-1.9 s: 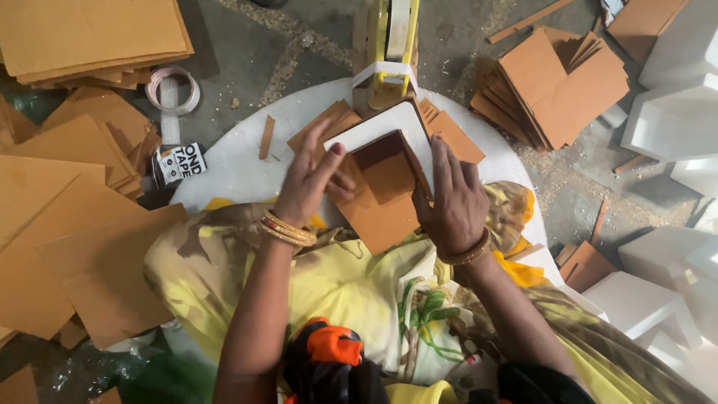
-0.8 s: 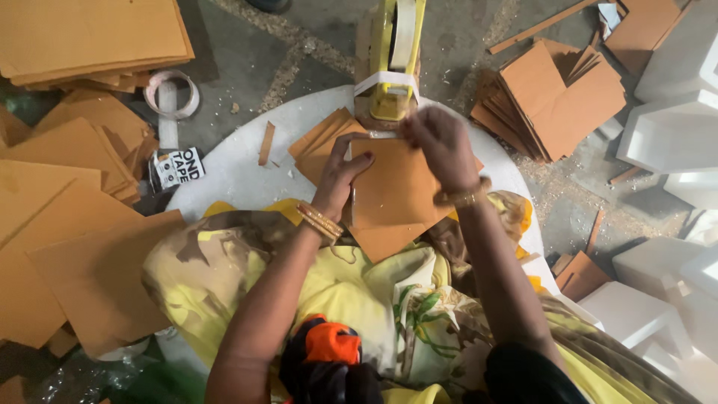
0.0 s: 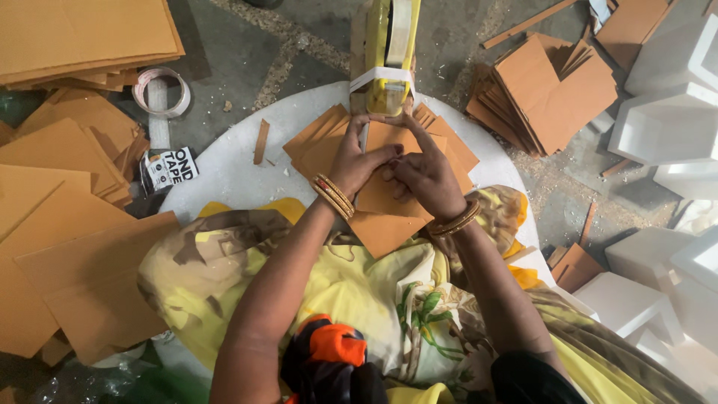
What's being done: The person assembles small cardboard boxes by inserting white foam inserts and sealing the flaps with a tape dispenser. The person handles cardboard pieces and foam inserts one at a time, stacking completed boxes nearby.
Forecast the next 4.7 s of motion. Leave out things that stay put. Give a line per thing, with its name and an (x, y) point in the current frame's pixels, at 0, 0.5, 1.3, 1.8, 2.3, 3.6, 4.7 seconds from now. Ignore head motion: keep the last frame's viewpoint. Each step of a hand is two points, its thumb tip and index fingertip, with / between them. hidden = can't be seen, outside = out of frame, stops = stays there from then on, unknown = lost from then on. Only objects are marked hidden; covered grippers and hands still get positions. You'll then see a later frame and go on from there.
cardboard-covered foam corner box: (399, 171) (398, 172) (395, 172) (395, 168) (393, 172) (413, 208) (615, 17)
left hand: (396, 146)/(382, 123) (390, 160)/(376, 128) (387, 159)/(376, 127) (386, 155)/(375, 121) (384, 163)/(374, 128) (407, 244)/(396, 165) (330, 202)/(332, 152)
right hand: (399, 166)/(408, 115) (414, 116)/(431, 74) (389, 102)/(406, 56) (385, 91)/(405, 38) (385, 96)/(408, 52) (424, 162)/(453, 119) (673, 65)/(645, 47)

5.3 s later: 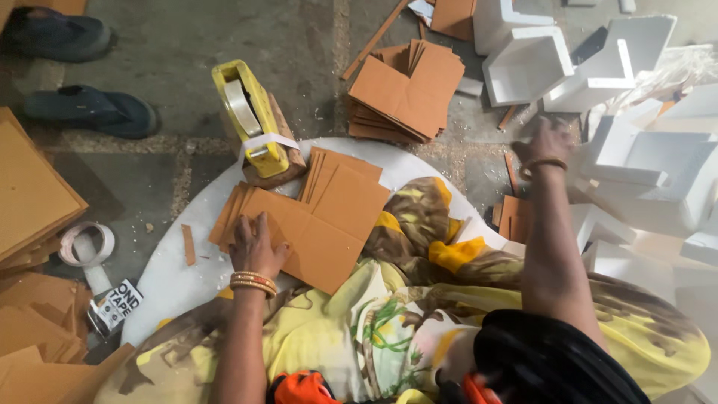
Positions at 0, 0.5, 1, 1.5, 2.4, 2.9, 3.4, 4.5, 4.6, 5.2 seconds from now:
white foam corner insert: hidden hidden hidden hidden (691, 287) (595, 213) (472, 118) (320, 241) (320, 241) (310, 240)
white foam corner insert: hidden hidden hidden hidden (555, 213) (557, 190) stops
left hand: (286, 246)/(261, 213) (273, 248)/(248, 213) (259, 252)/(235, 218) (252, 249)/(226, 215) (258, 247)/(234, 216) (255, 249)/(232, 218) (258, 241)/(232, 211) (252, 223)/(221, 205) (253, 225)/(221, 206) (246, 219)/(226, 207)
right hand: (510, 146)/(542, 115) (604, 129)/(637, 110) (676, 227)/(716, 216) outside (700, 288)/outside unknown

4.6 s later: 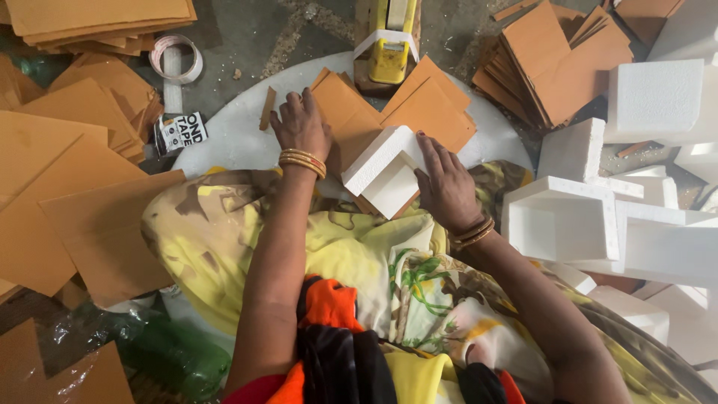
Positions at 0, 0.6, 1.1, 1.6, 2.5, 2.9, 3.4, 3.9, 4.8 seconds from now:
white foam corner insert: (387, 171) (378, 165) (379, 165) (382, 167) (381, 170) (376, 152) (378, 156) (379, 153) (379, 126)
L-shaped brown cardboard sheet: (561, 65) (561, 65) (561, 65) (561, 65) (561, 65) (561, 65) (554, 58) (480, 72) (410, 145)
L-shaped brown cardboard sheet: (387, 140) (387, 140) (387, 140) (387, 140) (395, 129) (405, 121) (405, 114) (383, 120) (392, 125)
left hand: (323, 124)/(305, 90) (321, 115)/(308, 93) (326, 122)/(313, 92) (380, 167)/(357, 136) (366, 168)/(357, 128) (377, 141)/(368, 93) (373, 141)/(366, 103) (380, 136)/(373, 100) (383, 130)/(377, 94)
right hand: (418, 173)/(423, 133) (404, 161)/(401, 119) (406, 162)/(405, 121) (400, 166)/(406, 123) (391, 165)/(403, 133) (386, 147)/(391, 102) (510, 98)/(557, 33) (431, 155)/(481, 88) (360, 180)/(370, 154)

